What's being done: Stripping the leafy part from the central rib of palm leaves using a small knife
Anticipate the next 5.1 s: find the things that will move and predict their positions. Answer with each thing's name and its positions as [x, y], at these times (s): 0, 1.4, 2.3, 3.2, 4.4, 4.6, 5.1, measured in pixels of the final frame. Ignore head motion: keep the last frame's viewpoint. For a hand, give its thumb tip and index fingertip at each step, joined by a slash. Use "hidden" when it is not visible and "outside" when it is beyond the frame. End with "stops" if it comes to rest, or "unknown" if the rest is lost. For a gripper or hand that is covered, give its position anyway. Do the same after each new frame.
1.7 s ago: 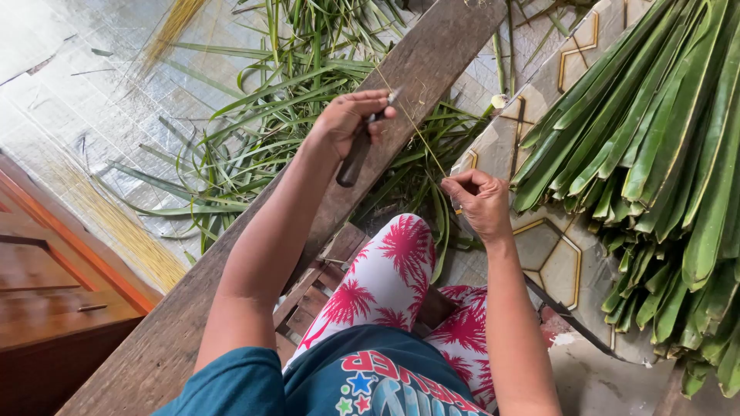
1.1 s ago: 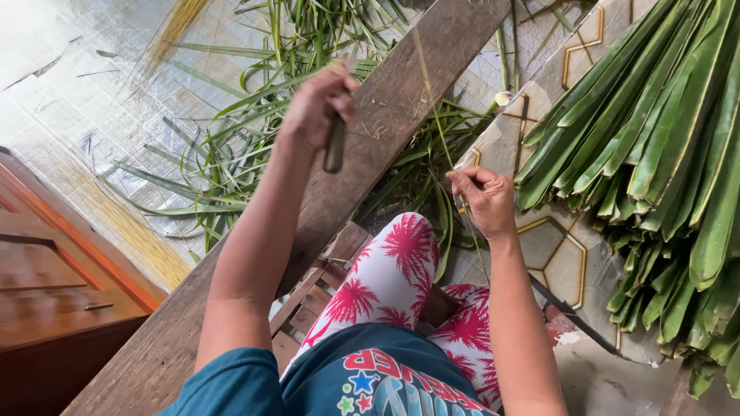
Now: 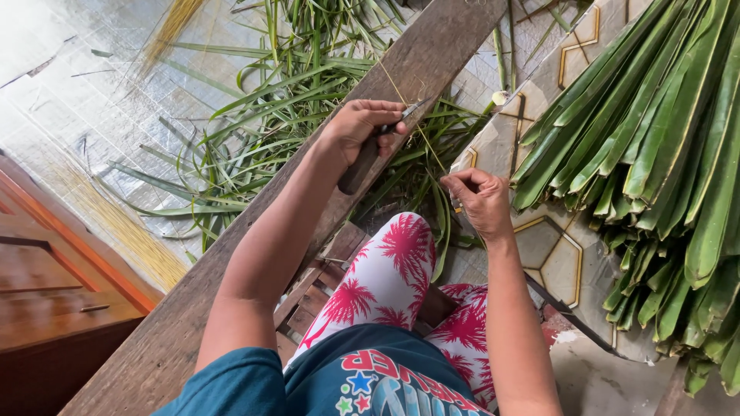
small knife with dark handle: [376, 140] [412, 180] [366, 136] [376, 149] [337, 100] [306, 86] [248, 83]
thin palm leaf rib: [416, 125] [429, 108] [414, 125] [429, 111] [409, 121] [404, 123] [433, 120]
left hand: [401, 115]/[405, 108] [438, 163]/[448, 154] [387, 107]/[392, 97] [399, 115]/[406, 105] [333, 58]/[342, 45] [300, 41]/[305, 25] [249, 35]/[243, 12]
right hand: [440, 177]/[443, 181] [451, 168]/[449, 179] [443, 177]/[442, 183] [455, 168]/[450, 178] [450, 178]/[443, 186] [450, 183]/[442, 190] [457, 175]/[450, 184]

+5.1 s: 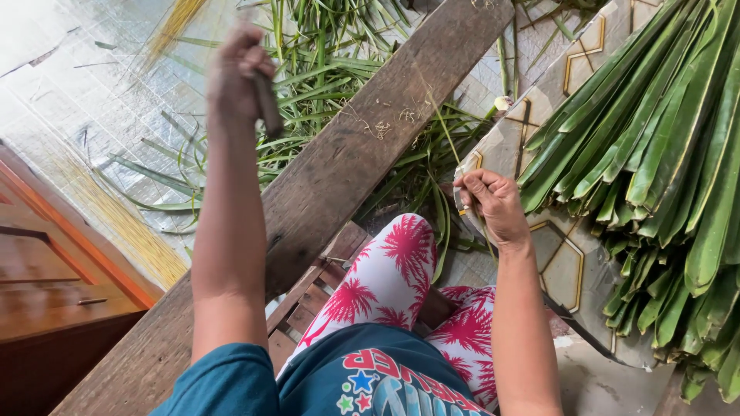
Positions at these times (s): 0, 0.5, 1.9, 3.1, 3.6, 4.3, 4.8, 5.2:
small knife with dark handle: [259, 80] [426, 188] [419, 183] [424, 190] [418, 183] [368, 128] [310, 88] [414, 172]
thin palm leaf rib: [442, 122] [447, 107] [438, 109] [436, 114] [433, 107] [417, 128] [417, 123] [447, 101]
left hand: [263, 32]/[257, 9] [453, 172]/[462, 164] [450, 167]/[461, 161] [451, 173]/[457, 166] [444, 164]/[450, 160] [386, 96]/[390, 90] [306, 49]/[310, 40] [437, 150]/[445, 142]
right hand: [464, 178]/[457, 186] [468, 168]/[460, 178] [465, 172]/[457, 179] [462, 176]/[457, 189] [455, 175]/[451, 186] [448, 182]/[444, 181] [450, 186]/[441, 186] [465, 171]/[453, 175]

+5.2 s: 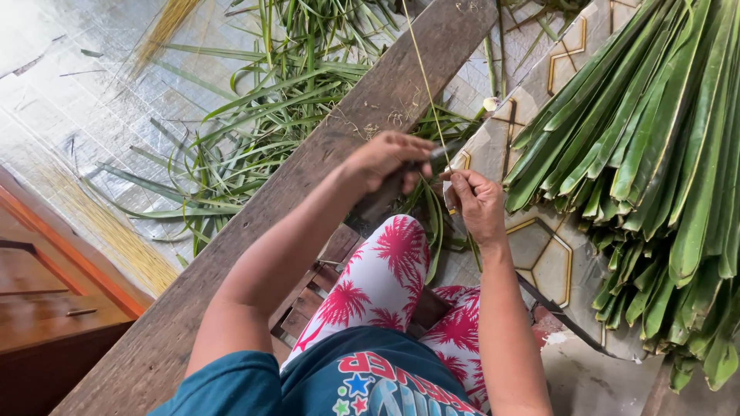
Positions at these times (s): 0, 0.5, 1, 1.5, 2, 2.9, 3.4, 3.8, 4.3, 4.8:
small knife with dark handle: [402, 176] [412, 186] [393, 168] [366, 142] [298, 93] [380, 163] [329, 117] [338, 133] [403, 185] [362, 140]
thin palm leaf rib: [432, 105] [428, 106] [417, 113] [410, 125] [404, 125] [409, 119] [397, 129] [412, 124] [417, 114] [406, 125]
left hand: [425, 154]/[433, 146] [437, 170]/[444, 163] [420, 146]/[425, 139] [391, 114]/[394, 106] [291, 53]/[295, 39] [404, 138]/[411, 131] [339, 81]/[348, 75] [363, 96]/[372, 93] [429, 167]/[436, 161] [381, 113]/[386, 102]
right hand: [453, 174]/[441, 179] [451, 174]/[442, 181] [446, 178]/[436, 184] [447, 185]/[438, 190] [442, 189]/[433, 196] [442, 182]/[436, 184] [438, 190]/[430, 193] [439, 184]/[434, 184] [444, 178]/[440, 182] [440, 185]/[434, 185]

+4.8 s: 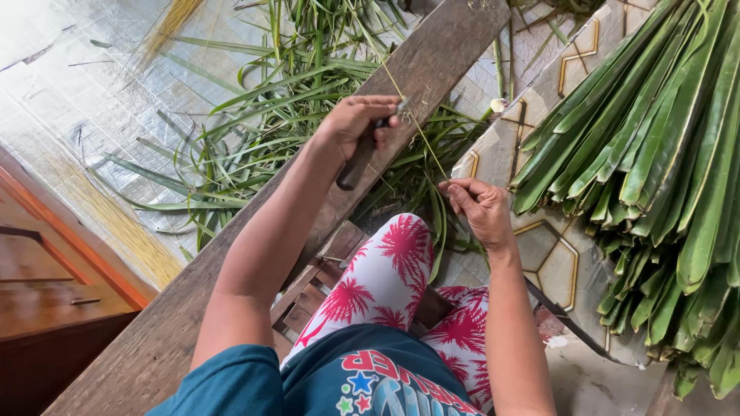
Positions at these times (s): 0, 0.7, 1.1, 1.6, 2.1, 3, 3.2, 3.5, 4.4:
small knife with dark handle: [370, 138] [308, 95] [381, 154] [411, 182] [369, 137] [402, 178] [415, 185] [401, 174] [408, 182]
thin palm leaf rib: [415, 124] [399, 128] [430, 114] [424, 111] [414, 125] [437, 106] [434, 108] [424, 115] [418, 114]
left hand: [391, 110]/[396, 100] [317, 56]/[320, 44] [411, 128]/[416, 122] [439, 163]/[443, 160] [392, 108]/[395, 103] [430, 157]/[438, 149] [440, 170]/[446, 163] [427, 153]/[433, 145] [435, 164]/[438, 164]

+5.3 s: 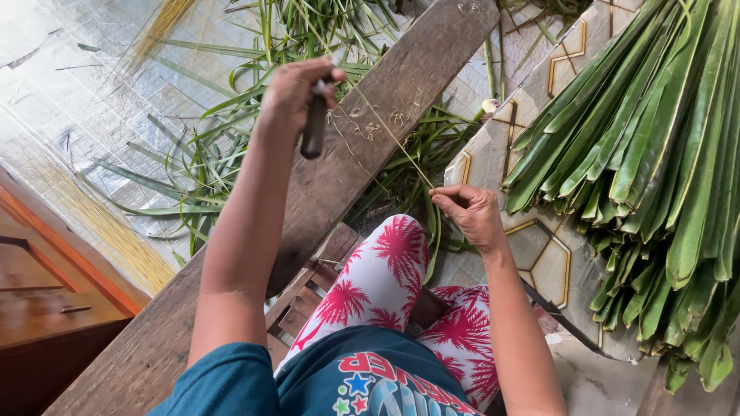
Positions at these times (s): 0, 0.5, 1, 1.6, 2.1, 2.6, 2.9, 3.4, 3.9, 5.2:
small knife with dark handle: [318, 103] [376, 156] [406, 188] [377, 154] [324, 113] [267, 77] [348, 126] [275, 90] [380, 162] [425, 187]
thin palm leaf rib: [388, 132] [416, 115] [415, 116] [406, 122] [392, 130] [394, 129] [403, 135] [387, 168] [440, 105] [425, 108]
left hand: [332, 65]/[339, 67] [399, 130]/[403, 124] [434, 174]/[437, 169] [400, 130]/[401, 124] [344, 79]/[345, 77] [252, 38]/[253, 25] [370, 97]/[381, 97] [281, 53]/[288, 51] [409, 128]/[411, 129] [449, 167]/[456, 164]
right hand: [434, 199]/[432, 192] [437, 184]/[445, 181] [432, 182]/[440, 181] [432, 189]/[440, 186] [434, 200]/[439, 198] [439, 198]/[442, 200] [439, 196]/[442, 197] [438, 232]/[440, 227] [466, 196]/[472, 193] [458, 174]/[454, 172]

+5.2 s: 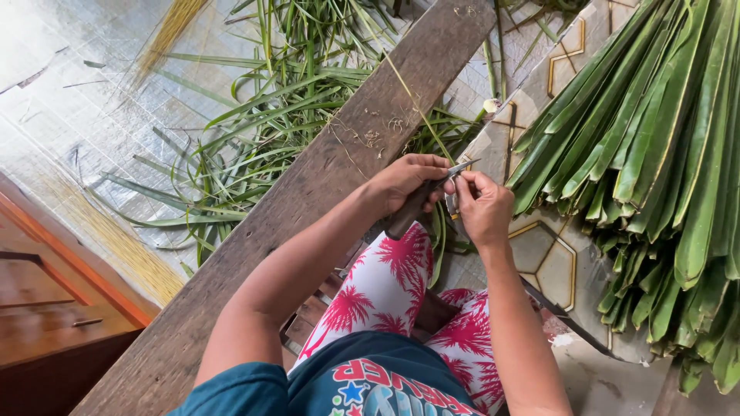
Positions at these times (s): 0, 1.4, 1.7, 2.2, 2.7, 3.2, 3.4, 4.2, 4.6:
small knife with dark handle: [424, 192] [393, 167] [379, 147] [410, 179] [422, 184] [417, 177] [415, 177] [374, 148] [425, 180]
thin palm leaf rib: [421, 113] [419, 129] [416, 130] [432, 114] [422, 109] [417, 106] [414, 107] [418, 106] [419, 102]
left hand: [448, 172]/[454, 168] [416, 142]/[419, 139] [394, 122]/[396, 113] [432, 153]/[438, 147] [444, 164]/[449, 160] [439, 159]/[443, 156] [435, 158]/[439, 155] [395, 113]/[400, 109] [443, 162]/[450, 155]
right hand: [456, 178]/[452, 177] [450, 185]/[446, 191] [450, 188]/[446, 194] [456, 174]/[452, 179] [449, 171]/[455, 179] [451, 170]/[451, 174] [447, 171]/[447, 172] [459, 168]/[459, 168] [458, 167]/[457, 166]

